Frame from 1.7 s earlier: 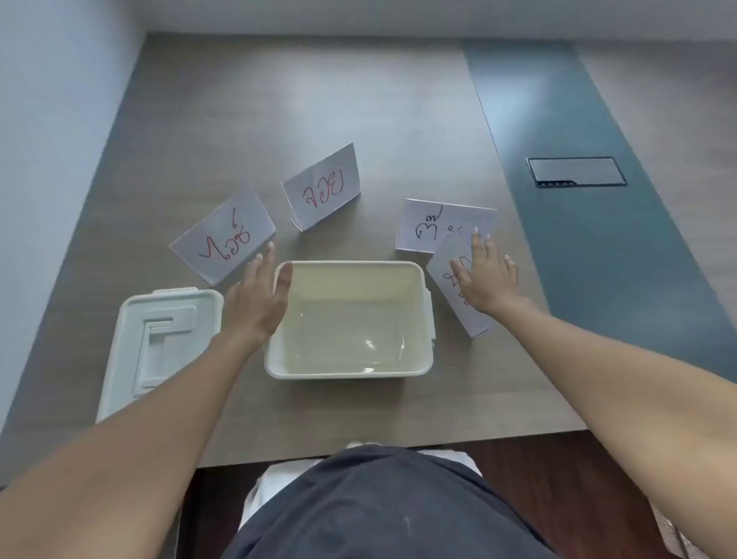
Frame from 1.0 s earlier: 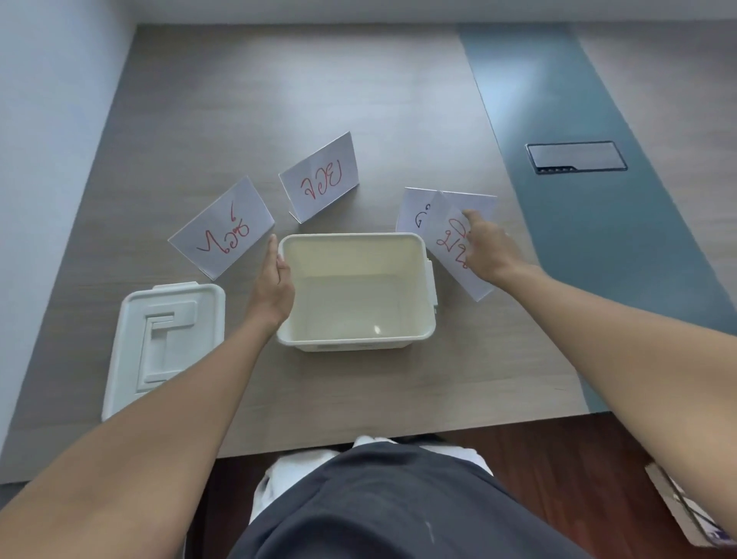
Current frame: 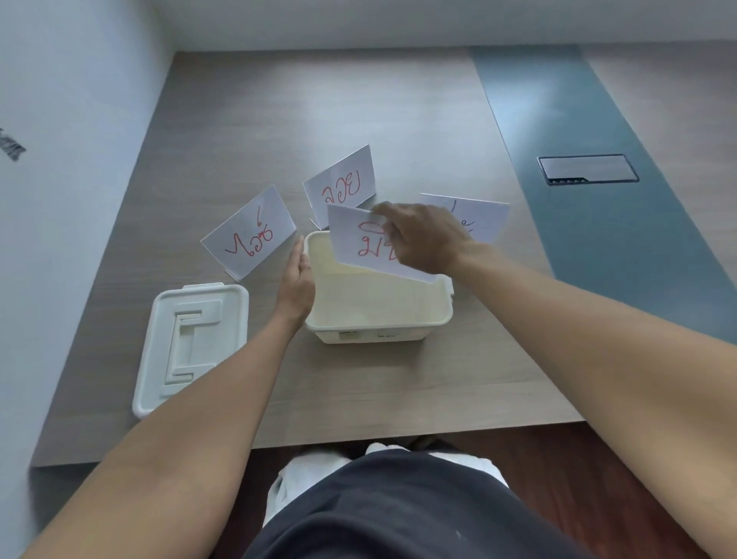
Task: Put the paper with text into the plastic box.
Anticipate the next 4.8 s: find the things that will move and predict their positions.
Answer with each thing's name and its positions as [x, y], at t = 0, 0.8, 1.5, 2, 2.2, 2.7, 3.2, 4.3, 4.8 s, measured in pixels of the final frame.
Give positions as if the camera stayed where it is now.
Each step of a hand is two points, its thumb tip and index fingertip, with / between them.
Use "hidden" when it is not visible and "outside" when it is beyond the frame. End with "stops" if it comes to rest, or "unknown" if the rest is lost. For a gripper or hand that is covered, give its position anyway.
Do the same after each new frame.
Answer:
white card with red Thai text มิ้น: [380, 242] [378, 320] stops
white card with dark Thai text ต๊ะ: [466, 218] [466, 218] [456, 222] [439, 185] [410, 178] [377, 265] [379, 312] stops
right hand: [392, 223]/[375, 211] [399, 258]/[395, 264] [487, 217]/[484, 206] [471, 183]/[463, 186] [450, 170]/[441, 171] [411, 252]/[406, 251] [403, 277]/[397, 281] [347, 177]/[338, 151] [349, 175]/[343, 179]

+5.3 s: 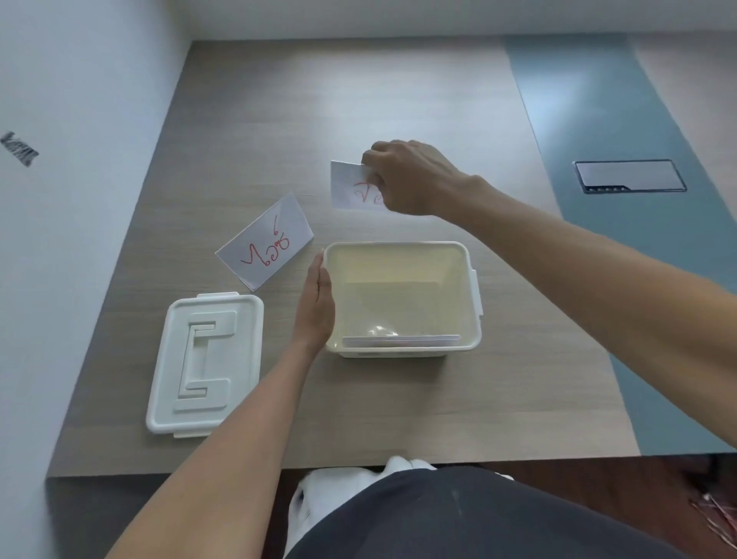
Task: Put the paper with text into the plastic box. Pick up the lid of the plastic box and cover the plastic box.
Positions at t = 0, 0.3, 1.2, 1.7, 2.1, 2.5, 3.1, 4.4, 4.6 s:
white card with red Thai text จอย: [378, 188] [393, 266] [400, 332] [400, 332] [400, 332] [400, 332] [400, 332] hidden hidden
white card with red Thai text ไอซ์: [266, 242] [266, 242] [266, 242] [266, 242] [266, 242] [268, 240] [342, 158] [403, 328] [403, 328]
left hand: [323, 268]/[322, 250] [320, 268]/[319, 249] [320, 266]/[320, 248] [321, 267]/[322, 249] [268, 244]/[265, 234] [237, 243]/[242, 241] [296, 161]/[303, 155] [377, 302]/[382, 304] [345, 255]/[342, 230]
right hand: [382, 173]/[376, 174] [392, 249]/[386, 254] [453, 244]/[454, 231] [465, 251]/[455, 261] [466, 250]/[452, 257] [465, 250]/[452, 261] [466, 251]/[451, 260] [462, 252]/[455, 250] [463, 248]/[446, 256]

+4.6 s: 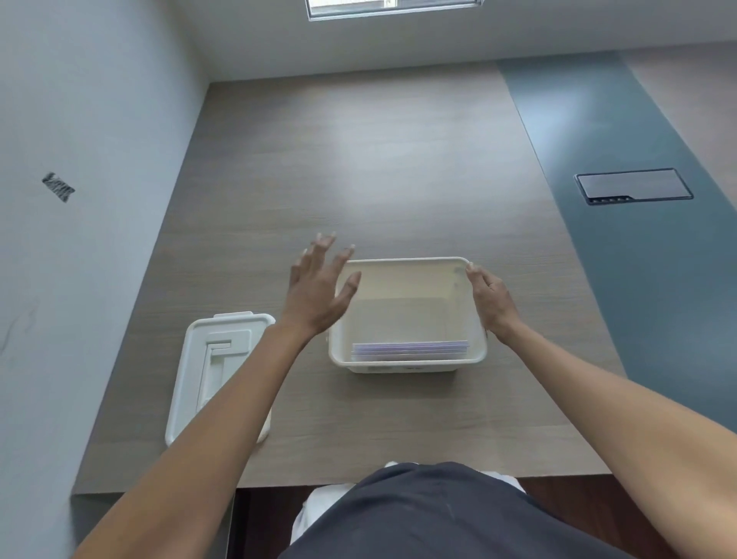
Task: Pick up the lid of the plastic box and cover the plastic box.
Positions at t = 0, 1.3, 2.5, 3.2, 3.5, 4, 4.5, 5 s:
white plastic lid with handle: [221, 377] [221, 377] [234, 354] [317, 244] [378, 261] [406, 308] stops
left hand: [355, 275]/[351, 251] [160, 429]/[132, 424] [170, 394]/[173, 393] [250, 239]/[244, 247] [309, 249]/[305, 252] [337, 287]/[330, 294] [336, 298]/[336, 308] [332, 294]/[333, 316]
right hand: [469, 266]/[453, 274] [222, 328]/[228, 306] [285, 293]/[286, 311] [393, 215]/[397, 235] [457, 241]/[464, 262] [482, 280]/[493, 308] [480, 284]/[471, 308] [482, 282]/[483, 301]

